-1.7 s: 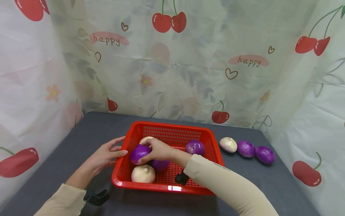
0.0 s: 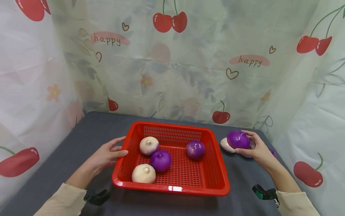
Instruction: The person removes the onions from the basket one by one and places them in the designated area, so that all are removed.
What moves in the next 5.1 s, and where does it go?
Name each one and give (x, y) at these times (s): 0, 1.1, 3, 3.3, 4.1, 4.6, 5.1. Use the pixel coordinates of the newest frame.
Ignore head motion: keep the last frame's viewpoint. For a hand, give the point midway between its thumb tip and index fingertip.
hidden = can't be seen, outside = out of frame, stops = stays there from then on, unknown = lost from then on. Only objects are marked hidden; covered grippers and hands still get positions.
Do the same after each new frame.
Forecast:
purple onion: (238, 140) (233, 159) hidden (231, 160) stops
right hand: (236, 138) (230, 156) unknown

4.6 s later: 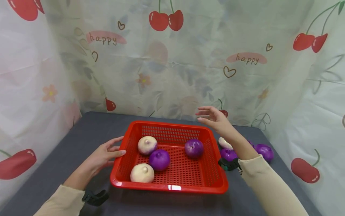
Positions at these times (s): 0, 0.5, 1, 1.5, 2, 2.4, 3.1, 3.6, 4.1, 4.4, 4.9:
purple onion: (159, 160) (159, 160) (159, 160) (159, 160) (160, 159) (171, 146) (219, 127) (243, 140) (253, 152) (253, 157) (250, 160)
right hand: (197, 115) (167, 135) (161, 150) (159, 156) (159, 157) (170, 145) (217, 126) (241, 138) (251, 149) (251, 154) (248, 156)

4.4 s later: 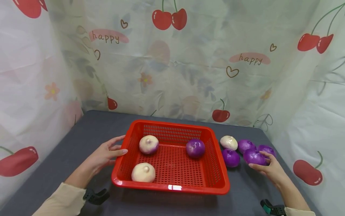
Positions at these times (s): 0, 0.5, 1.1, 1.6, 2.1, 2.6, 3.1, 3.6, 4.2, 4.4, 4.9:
right hand: (253, 155) (250, 157) (249, 158) (248, 158) (248, 158) (249, 157) (246, 136) (203, 115) (154, 143) (148, 153) (144, 170)

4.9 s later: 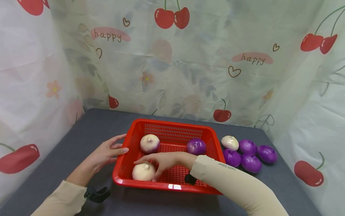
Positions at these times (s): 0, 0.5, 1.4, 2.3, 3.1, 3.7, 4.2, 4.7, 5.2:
white onion: (144, 172) (148, 169) (222, 126) (279, 159) (273, 170) stops
right hand: (145, 169) (148, 166) (220, 124) (274, 153) (270, 165) (269, 165) (269, 164) (269, 163) (269, 145)

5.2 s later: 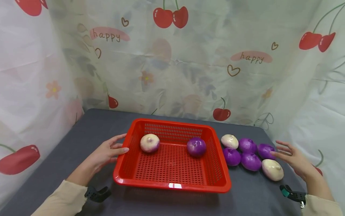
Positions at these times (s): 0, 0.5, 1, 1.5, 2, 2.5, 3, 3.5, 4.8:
white onion with purple base: (150, 143) (150, 143) (150, 143) (150, 143) (148, 145) (149, 146) (173, 134) (225, 141) (237, 174)
right hand: (268, 143) (214, 111) (162, 122) (150, 133) (148, 142) (149, 144) (173, 132) (223, 139) (233, 170)

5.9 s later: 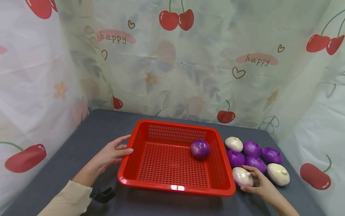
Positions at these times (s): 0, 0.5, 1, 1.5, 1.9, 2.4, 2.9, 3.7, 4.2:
dark purple onion: (200, 149) (200, 149) (200, 149) (200, 149) (200, 149) (194, 153) (187, 156) (186, 151) (198, 144)
right hand: (239, 173) (241, 156) (225, 116) (195, 124) (194, 131) (190, 139) (185, 150) (183, 149) (195, 142)

